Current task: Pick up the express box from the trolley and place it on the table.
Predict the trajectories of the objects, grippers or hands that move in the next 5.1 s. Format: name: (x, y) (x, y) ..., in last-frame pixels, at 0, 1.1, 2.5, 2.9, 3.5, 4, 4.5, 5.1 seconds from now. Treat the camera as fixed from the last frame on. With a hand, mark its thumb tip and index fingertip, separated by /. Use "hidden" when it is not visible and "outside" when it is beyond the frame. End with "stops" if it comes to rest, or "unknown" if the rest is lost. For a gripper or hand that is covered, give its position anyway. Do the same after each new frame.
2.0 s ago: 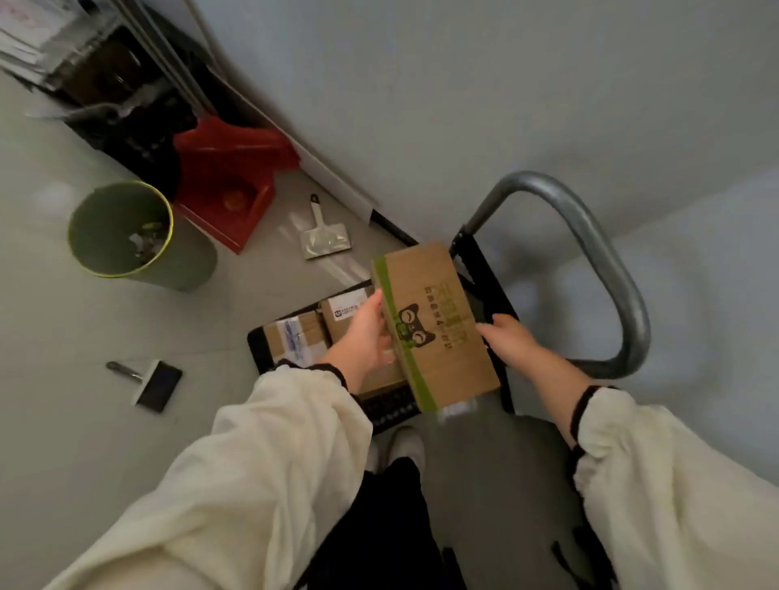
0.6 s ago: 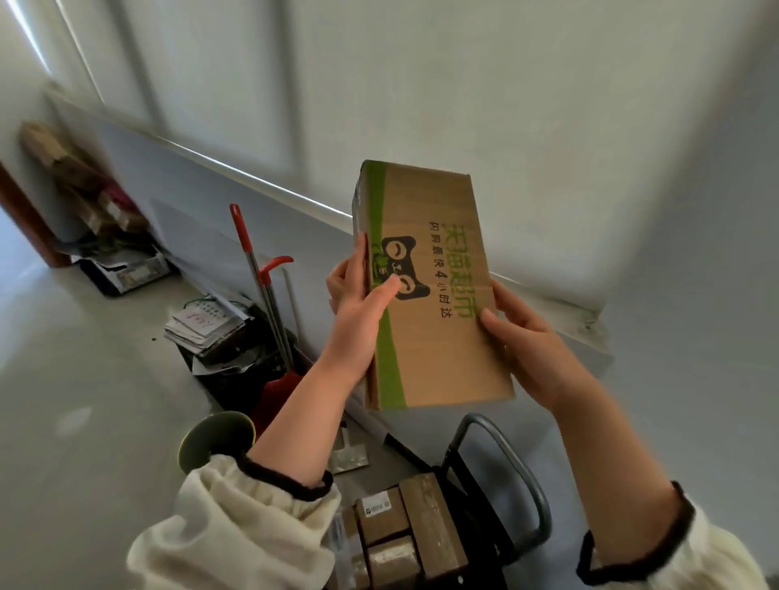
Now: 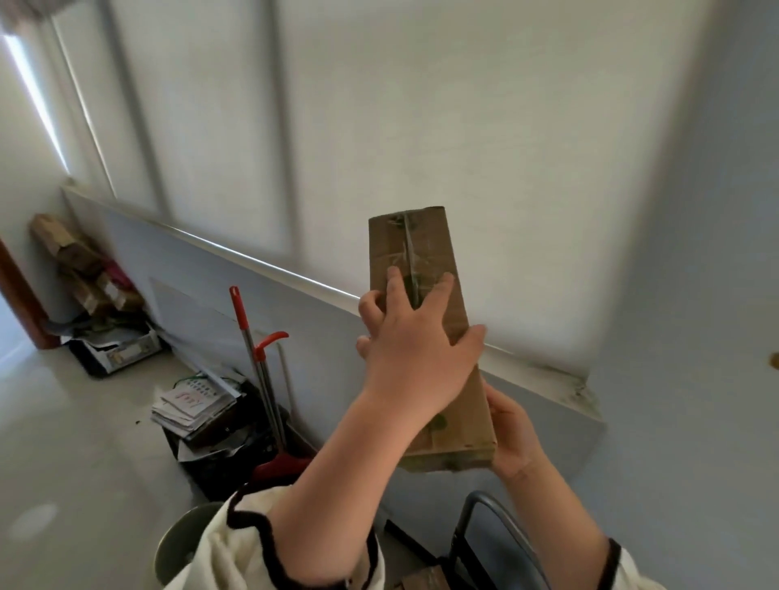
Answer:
long cardboard box with green stripe and cat logo: (428, 335) (379, 283) (383, 253) (387, 332) (392, 348) (525, 519) outside hidden
left hand: (483, 318)/(453, 261) (356, 339)/(343, 301) (319, 259)/(328, 275) (329, 282)/(334, 330) (343, 305)/(332, 316) (487, 454)/(488, 456) outside unknown
right hand: (480, 370)/(446, 355) (446, 345)/(448, 287) (436, 246)/(426, 271) (434, 278)/(428, 335) (421, 293)/(426, 319) (574, 466)/(561, 480) outside unknown

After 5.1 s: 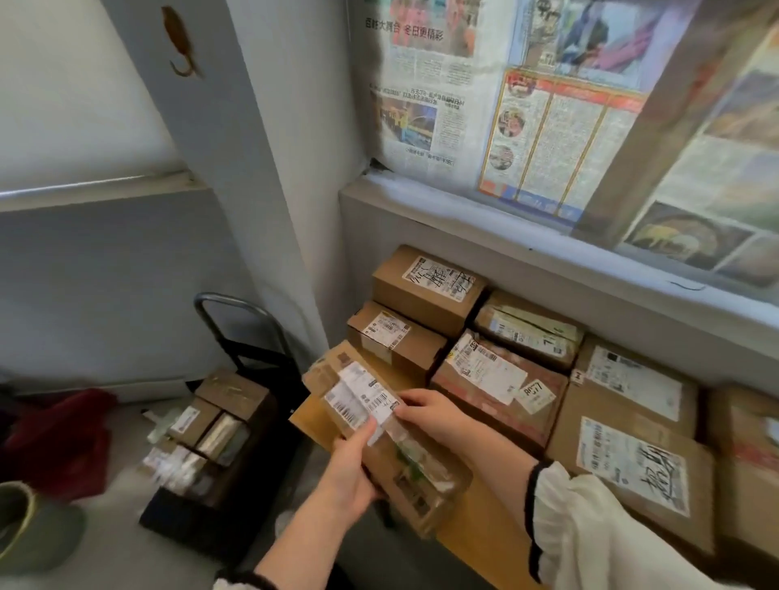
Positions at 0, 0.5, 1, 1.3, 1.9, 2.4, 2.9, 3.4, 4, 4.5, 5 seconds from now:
long cardboard box with green stripe and cat logo: (387, 435) (415, 438) (572, 536) (601, 545) (566, 529) stops
cardboard box with crossed white and blue tape: (178, 470) (178, 470) (178, 470) (178, 470) (178, 470) (178, 470) (178, 470) (178, 470) (165, 468) outside outside
left hand: (381, 417)/(376, 413) (370, 380)/(348, 365) (499, 456)/(483, 435) (522, 460)/(499, 441) (437, 400)/(431, 384) outside outside (85, 452)/(102, 471) (126, 468)/(136, 466) outside outside
right hand: (391, 408)/(384, 400) (470, 455)/(501, 437) (663, 587)/(687, 578) (696, 582)/(718, 573) (647, 492)/(678, 470) (117, 339)/(128, 288) (58, 338)/(68, 312) (148, 402)/(160, 404) (161, 448)/(159, 453) outside outside

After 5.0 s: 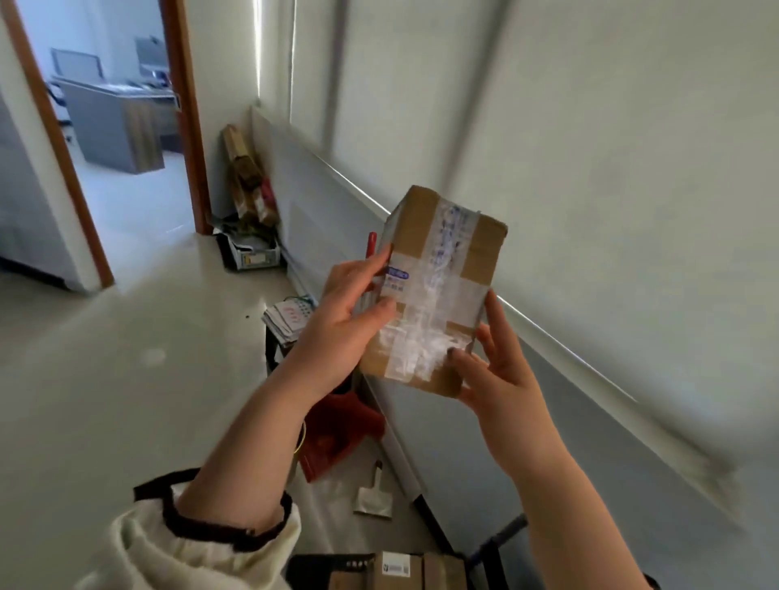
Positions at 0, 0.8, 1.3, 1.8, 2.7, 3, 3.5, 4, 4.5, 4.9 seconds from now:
cardboard box with crossed white and blue tape: (432, 292) (498, 250) (505, 201) (493, 252) outside outside hidden outside outside outside
left hand: (398, 296)/(398, 240) (449, 279)/(454, 226) (473, 296)/(474, 251) (474, 277)/(458, 263) (670, 544)/(713, 460) unknown
right hand: (453, 349)/(483, 283) (526, 311)/(563, 242) (535, 326)/(604, 245) (537, 362)/(554, 276) outside/(778, 512) outside unknown

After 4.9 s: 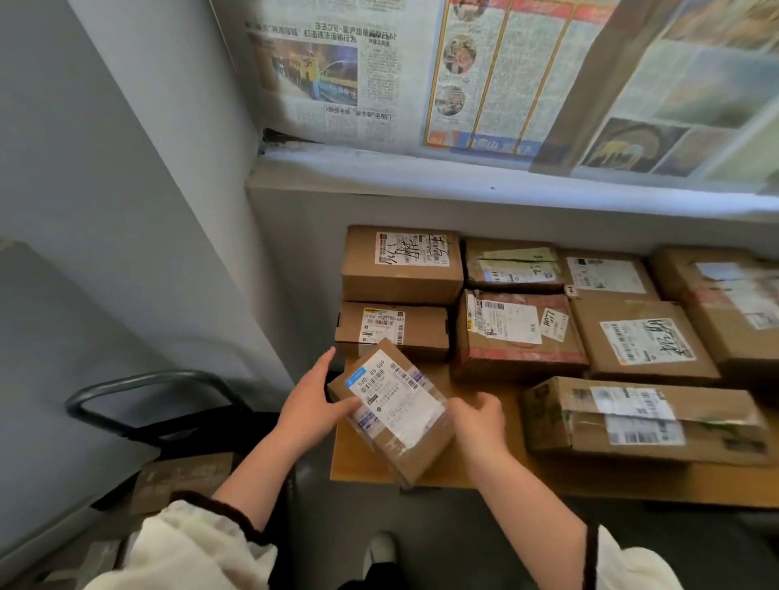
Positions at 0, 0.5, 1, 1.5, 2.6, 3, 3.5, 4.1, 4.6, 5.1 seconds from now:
cardboard box with crossed white and blue tape: (392, 409) (397, 386) (404, 383) (390, 382) stops
small cardboard box with clear tape and large shipping label: (202, 534) (202, 534) (202, 534) (202, 534) (202, 534) (202, 534) (205, 537) (127, 559) hidden hidden
left hand: (365, 398)/(332, 347) (366, 388)/(350, 382) (368, 379)/(352, 369) (282, 369)/(263, 352) outside outside (180, 569)/(189, 573) outside unknown
right hand: (448, 400)/(477, 391) (432, 400)/(453, 377) (432, 392)/(453, 366) (374, 371)/(387, 321) (64, 551)/(81, 517) (122, 538)/(137, 541) (185, 523)/(187, 527) (96, 543)/(99, 534) unknown

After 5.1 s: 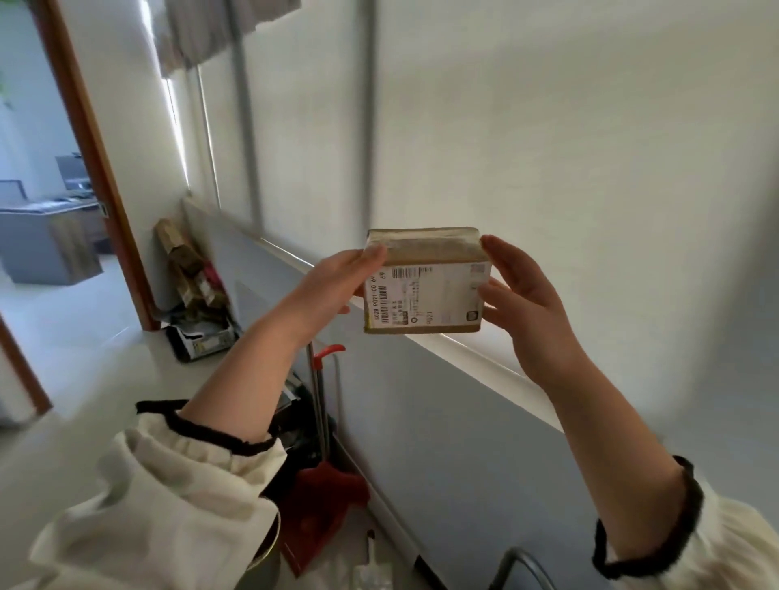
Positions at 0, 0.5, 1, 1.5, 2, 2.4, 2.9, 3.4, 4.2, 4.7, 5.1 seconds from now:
small cardboard box with clear tape and large shipping label: (425, 281) (458, 169) (433, 179) (458, 204) (505, 224) (488, 237) (140, 449) hidden hidden hidden hidden
left hand: (392, 245)/(400, 264) (391, 223)/(393, 135) (380, 162)/(380, 172) (387, 216)/(397, 155) (443, 242)/(436, 195) (451, 312)/(432, 149) (222, 352)/(247, 320) unknown
right hand: (483, 289)/(483, 239) (493, 237)/(502, 168) (474, 238)/(479, 180) (517, 196)/(496, 239) (547, 289)/(562, 242) (586, 314)/(570, 290) (358, 550)/(300, 502) unknown

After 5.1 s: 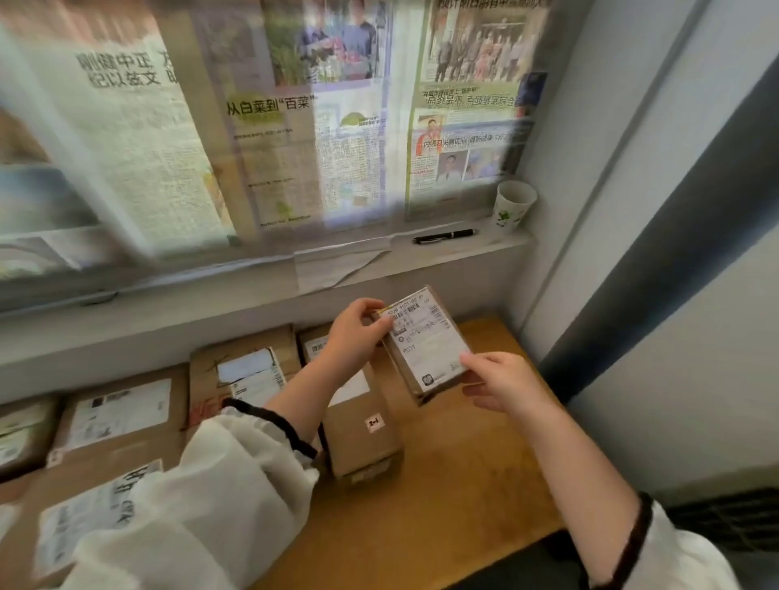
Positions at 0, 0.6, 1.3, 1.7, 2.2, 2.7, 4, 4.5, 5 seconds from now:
small cardboard box with clear tape and large shipping label: (426, 342) (397, 348) (394, 342) (379, 372) hidden hidden hidden hidden hidden
left hand: (393, 317)/(386, 304) (388, 335)/(377, 323) (375, 323)/(371, 310) (110, 373)/(61, 319) unknown
right hand: (459, 355)/(458, 362) (419, 363)/(421, 368) (411, 349)/(424, 360) (242, 329)/(228, 270) unknown

